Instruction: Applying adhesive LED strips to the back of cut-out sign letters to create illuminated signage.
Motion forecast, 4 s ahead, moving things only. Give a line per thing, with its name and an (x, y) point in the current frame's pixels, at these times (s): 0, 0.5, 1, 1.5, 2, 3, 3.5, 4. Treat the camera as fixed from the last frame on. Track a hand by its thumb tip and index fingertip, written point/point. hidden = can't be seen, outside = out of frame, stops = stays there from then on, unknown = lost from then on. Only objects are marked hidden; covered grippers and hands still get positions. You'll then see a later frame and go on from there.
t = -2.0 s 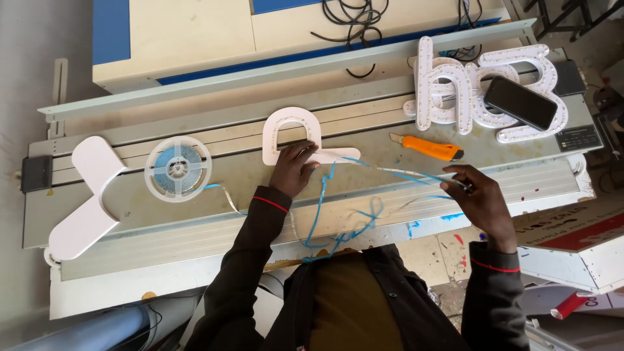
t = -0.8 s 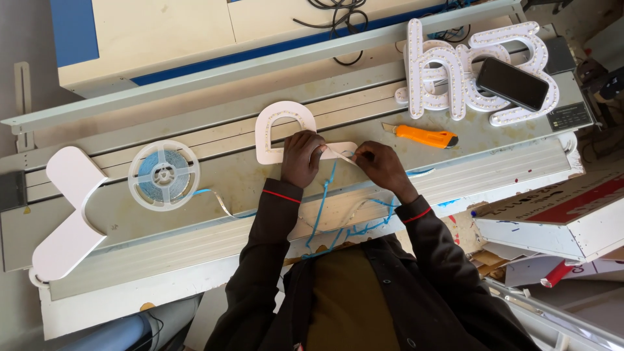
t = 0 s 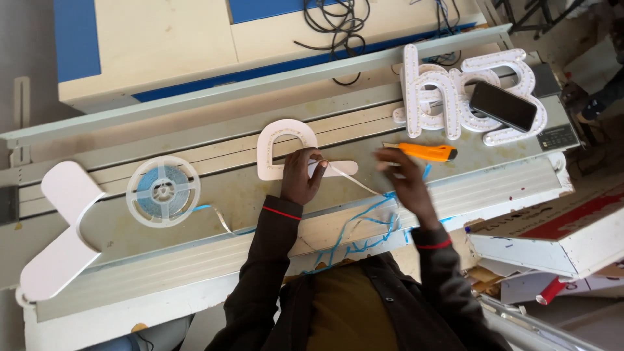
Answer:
white P-shaped sign letter: (296, 154) (297, 155) (298, 152) (299, 152) (301, 152) (299, 164) (297, 167) (310, 193)
white LED strip: (349, 177) (328, 165) (327, 164) (328, 164) (337, 164) (355, 166) (355, 165) (360, 161)
left hand: (326, 161)/(320, 153) (310, 174)/(310, 161) (311, 171)/(312, 167) (311, 171)/(313, 167) (329, 181)/(332, 167) (348, 177)/(348, 168) (347, 177)/(353, 165) (355, 174)/(351, 161)
right hand: (382, 168)/(374, 151) (347, 159)/(336, 151) (354, 165)/(343, 165) (354, 164)/(343, 166) (356, 164)/(344, 166) (366, 168)/(360, 165) (364, 164)/(359, 164) (370, 161)/(362, 157)

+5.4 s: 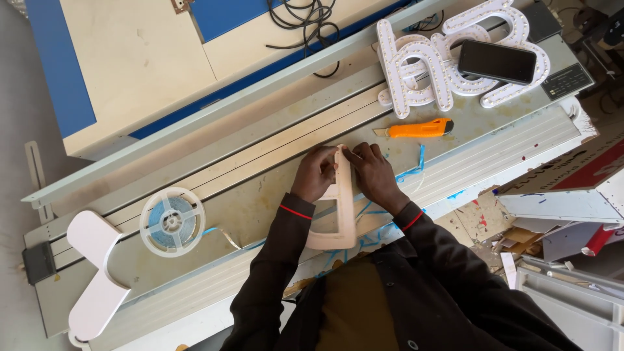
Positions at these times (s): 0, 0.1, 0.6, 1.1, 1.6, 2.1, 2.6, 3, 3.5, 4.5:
white P-shaped sign letter: (333, 210) (342, 210) (353, 208) (349, 212) (347, 211) (345, 212) (346, 211) (344, 191) (344, 190) (316, 177)
white LED strip: (339, 151) (334, 153) (335, 151) (337, 153) (335, 152) (335, 154) (334, 152) (321, 141) (318, 147) (305, 156)
blue adhesive backing ribbon: (377, 216) (377, 216) (377, 216) (377, 216) (377, 216) (377, 216) (377, 216) (377, 216) (377, 216) (391, 182)
left hand: (337, 166)/(341, 149) (332, 159)/(333, 146) (333, 151)/(332, 145) (331, 152)/(333, 149) (332, 146)/(332, 148) (333, 147)/(333, 147) (335, 148)/(332, 146) (314, 136)/(315, 133) (308, 147)/(310, 144) (263, 157)/(257, 158)
right hand: (357, 162)/(345, 153) (355, 161)/(341, 152) (351, 156)/(337, 148) (345, 149)/(341, 151) (344, 151)/(340, 153) (343, 165)/(334, 159) (343, 169)/(335, 157) (329, 152)/(320, 142) (317, 154)/(313, 140) (407, 131)/(406, 130)

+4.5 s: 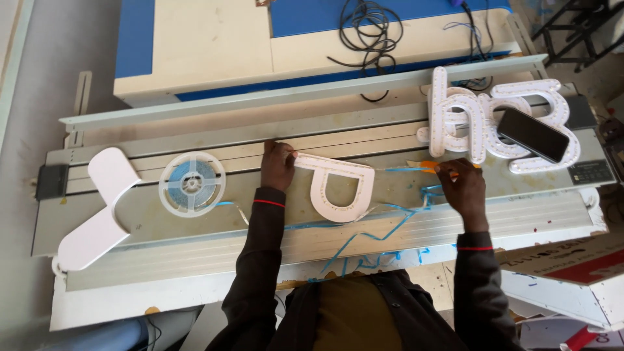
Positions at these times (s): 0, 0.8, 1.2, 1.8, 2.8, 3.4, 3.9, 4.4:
white LED strip: (336, 162) (305, 158) (303, 159) (303, 159) (309, 161) (328, 168) (333, 166) (336, 167)
blue adhesive backing ribbon: (409, 210) (404, 197) stops
left hand: (296, 151)/(290, 150) (292, 151)/(292, 149) (292, 149)/(292, 150) (291, 149)/(290, 149) (297, 149)/(288, 151) (322, 170)/(324, 163) (326, 175)/(326, 162) (336, 180)/(338, 168)
right hand: (438, 167)/(437, 166) (318, 159)/(317, 158) (316, 157)/(309, 157) (318, 163)/(311, 161) (336, 169)/(325, 163) (338, 170)/(329, 164) (344, 167)/(342, 163) (345, 168)/(343, 165)

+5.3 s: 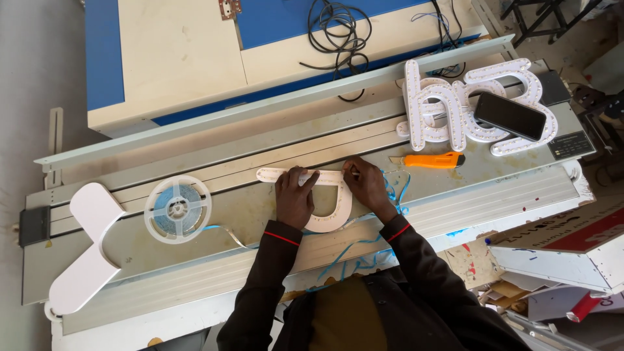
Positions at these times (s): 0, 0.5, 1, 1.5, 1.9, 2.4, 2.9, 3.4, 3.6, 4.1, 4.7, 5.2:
white P-shaped sign letter: (318, 195) (320, 194) (324, 206) (326, 206) (326, 205) (328, 205) (329, 205) (330, 205) (328, 205) (327, 208) (312, 195) (314, 197)
white LED strip: (331, 175) (338, 174) (338, 175) (342, 171) (338, 173) (345, 172) (344, 172) (344, 174) (344, 172) (344, 175) (320, 165) (321, 161)
left hand: (309, 190)/(317, 175) (329, 190)/(335, 176) (328, 190)/(331, 178) (334, 186)/(335, 173) (335, 185)/(336, 172) (339, 174)/(339, 170) (336, 169)/(340, 172) (337, 171)/(340, 174) (339, 181)/(344, 176) (338, 186)/(345, 167) (303, 177)/(294, 164) (309, 176)/(305, 160)
right hand: (346, 170)/(344, 168) (343, 173)/(342, 169) (346, 172)/(346, 168) (349, 171)/(344, 165) (344, 173)/(341, 168) (348, 169)/(346, 166) (352, 171)/(347, 168) (352, 176)/(346, 174) (351, 179)/(347, 178) (347, 186)/(344, 177) (389, 162)/(381, 160) (338, 166)/(330, 145)

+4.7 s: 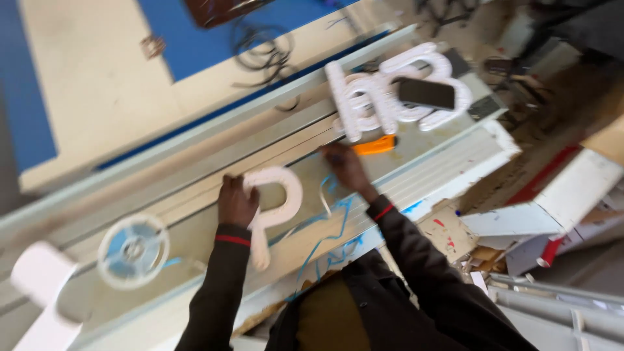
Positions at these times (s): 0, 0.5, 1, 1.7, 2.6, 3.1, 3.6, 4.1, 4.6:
white LED strip: (268, 174) (264, 170) (255, 174) (261, 172) (273, 175) (278, 171) (276, 170) (280, 170) (264, 167)
blue adhesive backing ribbon: (336, 210) (336, 210) (336, 210) (336, 210) (336, 210) (336, 210) (336, 210) (336, 210) (323, 182)
left hand: (254, 189)/(243, 178) (258, 187)/(251, 173) (254, 186)/(246, 172) (255, 188)/(255, 174) (266, 193)/(269, 172) (264, 193)/(271, 168) (264, 192)/(269, 168) (278, 182)/(279, 167) (245, 184)/(240, 174)
right hand: (326, 155)/(318, 155) (281, 171)/(268, 153) (266, 165)/(259, 169) (275, 167)/(262, 167) (286, 170)/(272, 171) (289, 165)/(282, 166) (289, 167)/(279, 166) (289, 167)/(280, 167) (337, 155)/(331, 153)

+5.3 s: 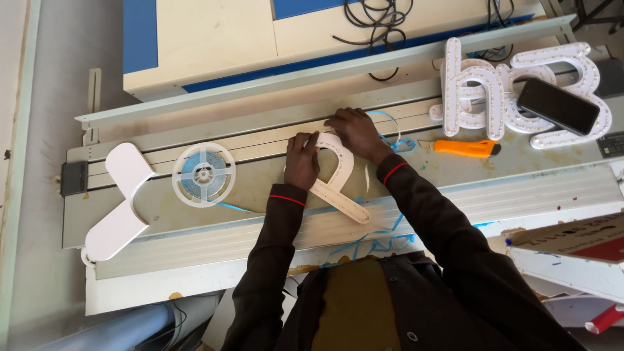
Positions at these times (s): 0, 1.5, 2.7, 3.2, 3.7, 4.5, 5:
white P-shaped sign letter: (327, 177) (323, 177) (336, 174) (345, 171) (346, 170) (352, 172) (355, 173)
white LED strip: (326, 134) (327, 137) (336, 139) (343, 141) (344, 140) (353, 142) (359, 147)
left hand: (316, 149)/(318, 132) (315, 154)/(320, 135) (329, 148)/(328, 137) (333, 149)/(336, 138) (333, 150)/(334, 137) (347, 150)/(344, 138) (348, 154)/(355, 142)
right hand: (335, 127)/(326, 124) (342, 142)/(334, 140) (356, 146)/(343, 142) (359, 145)/(354, 144) (359, 145)/(351, 143) (368, 149)/(361, 146) (369, 147)/(360, 145)

